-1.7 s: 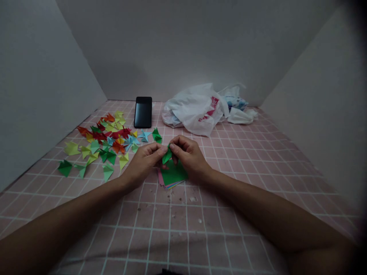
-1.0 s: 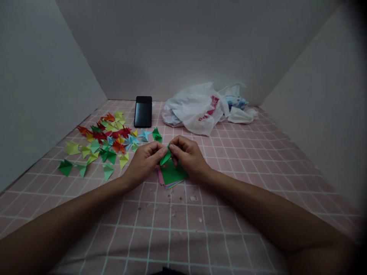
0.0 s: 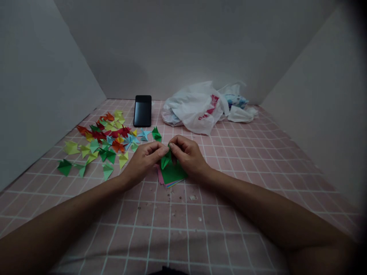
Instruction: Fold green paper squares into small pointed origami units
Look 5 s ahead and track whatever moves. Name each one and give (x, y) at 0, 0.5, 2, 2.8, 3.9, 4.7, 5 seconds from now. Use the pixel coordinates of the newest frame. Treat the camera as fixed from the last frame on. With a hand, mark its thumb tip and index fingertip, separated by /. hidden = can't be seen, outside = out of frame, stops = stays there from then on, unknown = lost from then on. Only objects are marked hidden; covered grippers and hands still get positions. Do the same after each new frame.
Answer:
green folded origami paper: (166, 159) (167, 158) (170, 152) (168, 146) (169, 149) (164, 144) (167, 145)
left hand: (171, 149)/(167, 157) (172, 151)/(170, 154) (171, 153)/(167, 141) (169, 150)/(167, 152) (172, 149)/(161, 157) (166, 146)/(162, 151) (168, 146)/(165, 148)

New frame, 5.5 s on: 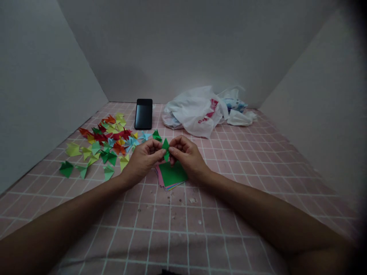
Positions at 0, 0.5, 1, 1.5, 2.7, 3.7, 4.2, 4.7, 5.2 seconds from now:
left hand: (169, 150)/(163, 150) (168, 151)/(162, 144) (168, 150)/(162, 145) (165, 148)/(165, 147) (167, 151)/(161, 142) (167, 152)/(160, 146) (166, 150)/(159, 144) (165, 151)/(158, 145) (165, 152)/(162, 142)
right hand: (167, 148)/(171, 147) (167, 149)/(170, 144) (167, 150)/(170, 144) (168, 148)/(170, 145) (167, 152)/(169, 147) (168, 152)/(168, 149) (170, 152)/(163, 152) (167, 151)/(167, 152) (166, 151)/(169, 151)

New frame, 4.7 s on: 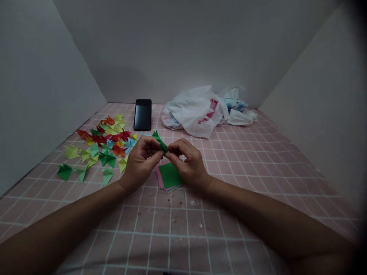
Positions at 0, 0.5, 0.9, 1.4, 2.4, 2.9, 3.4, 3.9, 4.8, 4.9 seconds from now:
left hand: (164, 153)/(158, 147) (164, 154)/(161, 144) (164, 152)/(161, 144) (167, 152)/(162, 151) (166, 149)/(163, 151) (167, 152)/(164, 151) (165, 150)/(161, 153) (167, 151)/(162, 149) (168, 153)/(167, 155) (168, 152)/(168, 154)
right hand: (166, 153)/(167, 154) (165, 153)/(168, 153) (165, 152)/(167, 152) (164, 153)/(167, 152) (167, 150)/(168, 153) (164, 153)/(168, 152) (164, 156)/(165, 153) (165, 152)/(168, 155) (166, 151)/(174, 159) (167, 151)/(175, 159)

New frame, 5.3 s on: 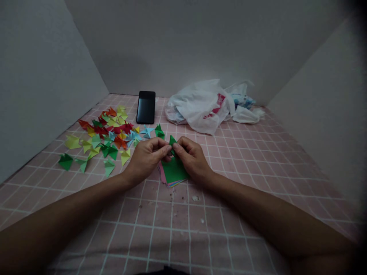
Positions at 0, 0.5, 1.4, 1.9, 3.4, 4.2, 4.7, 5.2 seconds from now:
green folded origami paper: (173, 144) (167, 140) (166, 140) (168, 143) (173, 146) (175, 148) (172, 145) (168, 142)
left hand: (174, 147)/(171, 150) (167, 141)/(164, 147) (168, 142)/(163, 147) (169, 145)/(164, 150) (170, 151)/(168, 155) (178, 154)/(171, 159) (174, 147)/(169, 151) (171, 144)/(166, 146)
right hand: (172, 144)/(178, 155) (165, 151)/(171, 155) (169, 145)/(171, 153) (166, 149)/(173, 156) (168, 146)/(172, 145) (170, 142)/(179, 150) (176, 136)/(177, 145) (172, 147)/(172, 145)

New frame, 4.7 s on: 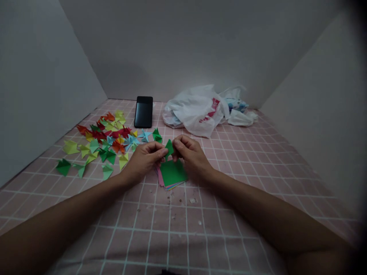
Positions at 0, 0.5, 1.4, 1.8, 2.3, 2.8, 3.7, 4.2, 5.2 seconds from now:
left hand: (171, 150)/(166, 155) (168, 148)/(163, 149) (168, 149)/(162, 149) (167, 149)/(163, 146) (161, 149)/(165, 150) (166, 149)/(163, 145) (165, 149)/(163, 147) (163, 148)/(162, 149) (166, 154)/(170, 149)
right hand: (172, 140)/(174, 148) (169, 150)/(169, 149) (173, 148)/(172, 152) (171, 152)/(169, 155) (167, 155)/(168, 151) (170, 148)/(168, 150) (170, 146)/(172, 145) (169, 146)/(170, 149) (170, 147)/(170, 146)

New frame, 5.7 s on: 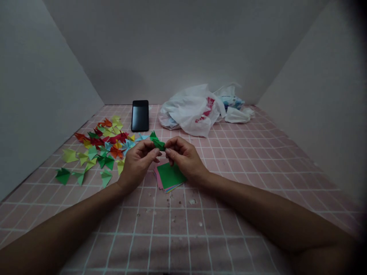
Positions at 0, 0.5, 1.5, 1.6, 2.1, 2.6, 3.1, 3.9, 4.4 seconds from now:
green folded origami paper: (160, 145) (162, 147) (165, 154) (165, 154) (162, 159) (164, 160) (165, 159) (165, 156) (166, 154)
left hand: (161, 150)/(160, 147) (164, 153)/(162, 153) (161, 157)/(159, 160) (161, 159)/(160, 163) (157, 163)/(156, 168) (154, 165)/(160, 171) (157, 165)/(163, 173) (160, 164)/(159, 165) (161, 157)/(160, 160)
right hand: (165, 151)/(166, 148) (165, 152)/(167, 153) (163, 152)/(163, 151) (163, 153)/(162, 152) (168, 155)/(159, 158) (167, 158)/(163, 161) (163, 158)/(163, 163) (161, 159)/(164, 162) (161, 157)/(163, 158)

